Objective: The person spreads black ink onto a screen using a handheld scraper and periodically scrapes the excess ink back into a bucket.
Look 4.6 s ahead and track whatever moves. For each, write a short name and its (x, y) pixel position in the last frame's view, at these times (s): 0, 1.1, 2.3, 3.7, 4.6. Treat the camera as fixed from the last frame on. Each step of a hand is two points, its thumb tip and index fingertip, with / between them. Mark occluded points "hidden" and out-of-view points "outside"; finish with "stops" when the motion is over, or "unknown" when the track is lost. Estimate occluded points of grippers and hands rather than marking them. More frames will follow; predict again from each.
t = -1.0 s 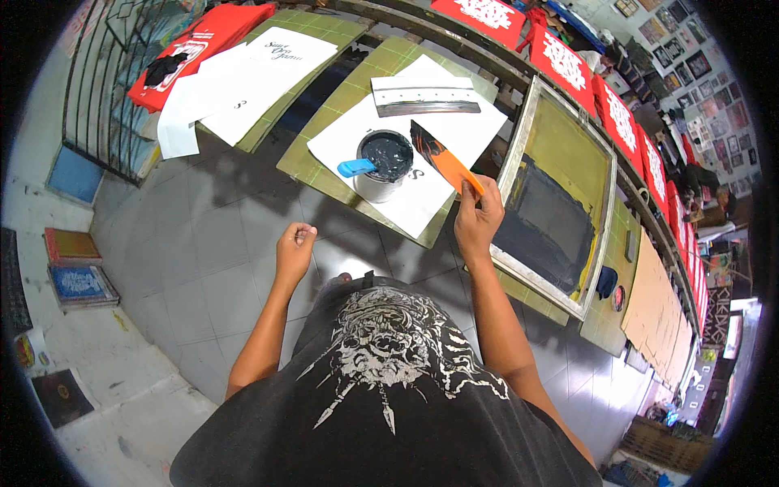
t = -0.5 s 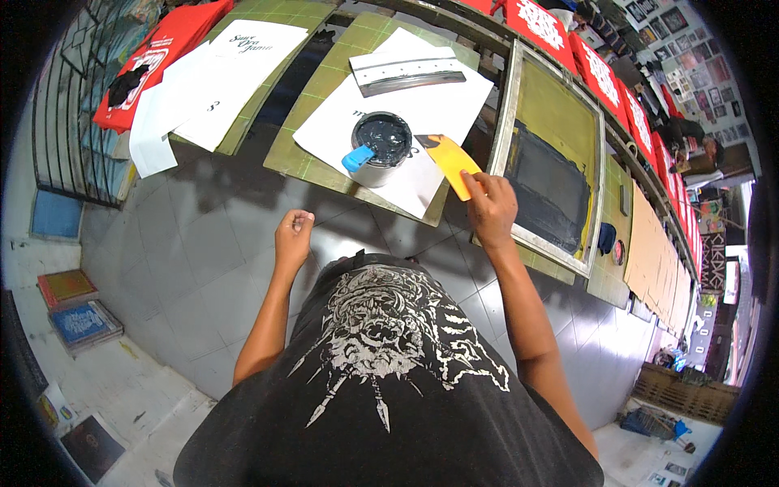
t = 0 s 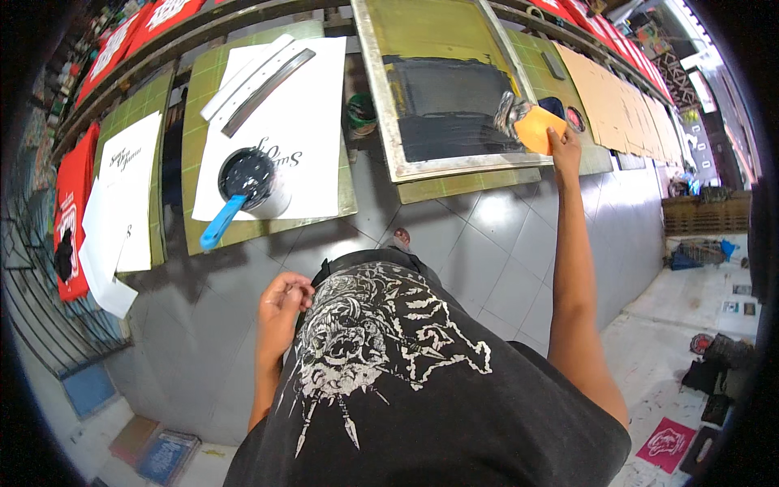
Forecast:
orange ink scraper: (531, 124) (498, 144) (498, 154) (498, 154) (554, 199)
metal-handled squeegee: (257, 84) (257, 84) (259, 44) (472, 137) (507, 174)
screen printing frame: (448, 73) (448, 73) (448, 73) (464, 76) (531, 89)
left hand: (299, 286)/(307, 283) (177, 89)/(166, 84) (220, 69)/(223, 58) (445, 164)/(447, 140) (448, 100)/(437, 114)
right hand: (550, 126)/(549, 123) (502, 169)/(509, 166) (530, 230)/(536, 229) (541, 155)/(542, 150) (605, 186)/(594, 187)

